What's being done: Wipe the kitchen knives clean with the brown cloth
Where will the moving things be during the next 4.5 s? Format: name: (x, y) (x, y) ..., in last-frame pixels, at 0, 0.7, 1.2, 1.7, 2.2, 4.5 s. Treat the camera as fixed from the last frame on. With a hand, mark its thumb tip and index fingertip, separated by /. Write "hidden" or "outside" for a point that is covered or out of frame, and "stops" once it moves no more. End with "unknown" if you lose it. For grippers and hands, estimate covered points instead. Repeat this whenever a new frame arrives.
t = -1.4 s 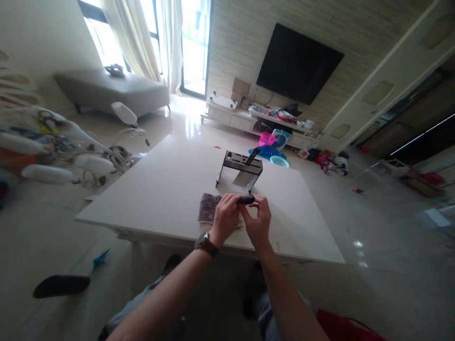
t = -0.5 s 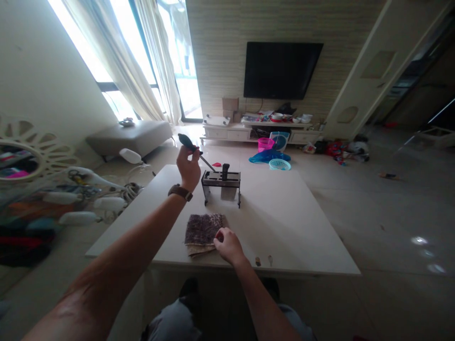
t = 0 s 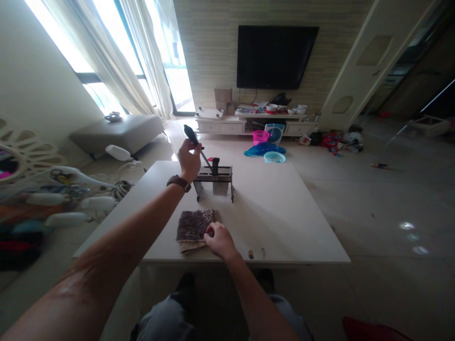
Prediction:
black-handled sharpening steel: (199, 149) (211, 169) stops
black-handled cleaver: (219, 184) (219, 184) (219, 184) (219, 184) (219, 184) (219, 172)
left hand: (200, 144)/(199, 143) (211, 167)/(212, 161) (218, 215)/(225, 206) (205, 212)/(215, 204) (186, 205)/(205, 197) (179, 236)/(190, 217)
right hand: (206, 235)/(206, 236) (205, 236)/(205, 235) (217, 212)/(215, 205) unknown

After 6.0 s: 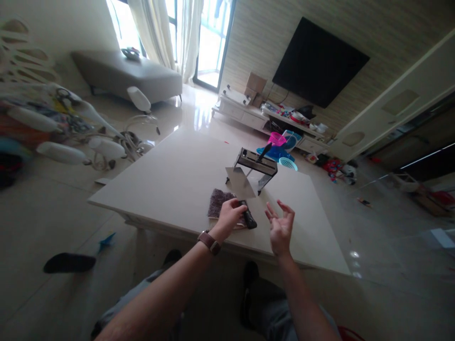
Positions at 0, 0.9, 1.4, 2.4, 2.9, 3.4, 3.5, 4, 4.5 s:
black-handled cleaver: (242, 189) (253, 193) (254, 194) (256, 200) (267, 207) (276, 215) (277, 215) (284, 217) (270, 215)
brown cloth: (220, 206) (220, 206) (220, 206) (220, 206) (220, 206) (231, 211) (234, 211) (251, 216) (245, 219)
left hand: (250, 208)/(249, 205) (258, 207)/(253, 207) (259, 211)/(255, 210) (264, 215)/(258, 214) (261, 227)/(259, 225) (227, 210)/(220, 206) (230, 212)/(224, 207) (251, 215)/(252, 211) (253, 211)/(252, 218)
right hand: (272, 219)/(282, 206) (275, 214)/(282, 199) (274, 219)/(282, 199) (260, 218)/(259, 218) (266, 230)/(266, 233) (278, 235)/(279, 243) (280, 235)/(280, 242) (291, 235)/(281, 238) (280, 239)/(271, 244)

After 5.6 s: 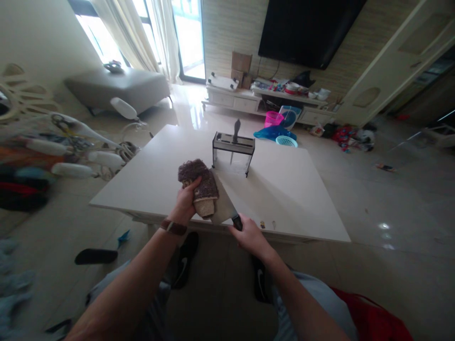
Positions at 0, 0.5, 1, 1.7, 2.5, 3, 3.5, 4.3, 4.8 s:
black-handled cleaver: (224, 204) (221, 196) (234, 187) (235, 173) stops
brown cloth: (200, 187) (201, 177) (213, 180) (230, 185) (232, 191) stops
left hand: (205, 179)/(205, 178) (202, 169)/(207, 171) unknown
right hand: (230, 227)/(233, 228) (227, 214)/(229, 215) (235, 210)/(235, 210) (238, 204)/(239, 201) stops

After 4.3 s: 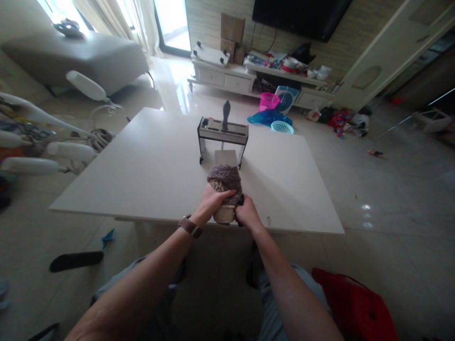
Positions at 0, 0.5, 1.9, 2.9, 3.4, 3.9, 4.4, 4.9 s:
black-handled cleaver: (228, 169) (228, 169) (226, 169) (230, 173) (224, 181) (224, 183) (223, 186) (224, 188)
brown cloth: (225, 190) (224, 190) (222, 190) (215, 182) (209, 176) (210, 178) (211, 181) (212, 181)
left hand: (236, 190)/(227, 181) (236, 190)/(227, 180) (233, 190)/(225, 180) (225, 182)/(220, 173) (217, 174)/(213, 169) (218, 175)/(214, 171) (221, 177)/(216, 176) (221, 178)/(217, 176)
right hand: (231, 202)/(230, 201) (231, 203)/(231, 201) (228, 203)/(229, 201) (232, 199)/(234, 199) (224, 207)/(229, 206) stops

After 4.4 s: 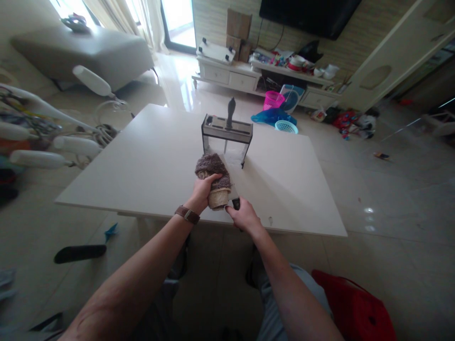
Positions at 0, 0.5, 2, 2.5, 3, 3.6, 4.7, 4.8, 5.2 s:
left hand: (223, 176)/(219, 174) (224, 176)/(220, 174) (225, 178)/(220, 176) (226, 178)/(221, 176) (226, 178)/(222, 176) (220, 170)/(216, 167) (215, 169)/(211, 169) (217, 170)/(213, 170) (220, 173)/(216, 171)

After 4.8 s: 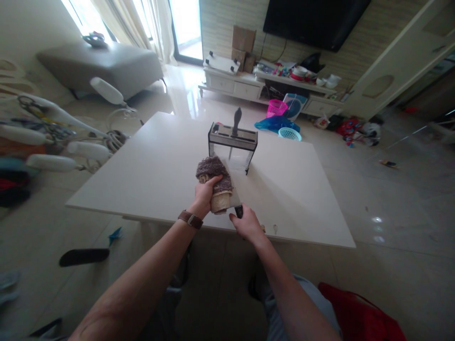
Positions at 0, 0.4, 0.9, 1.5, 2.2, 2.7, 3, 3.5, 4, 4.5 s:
left hand: (223, 176)/(219, 176) (226, 179)/(222, 177) (228, 180)/(224, 179) stops

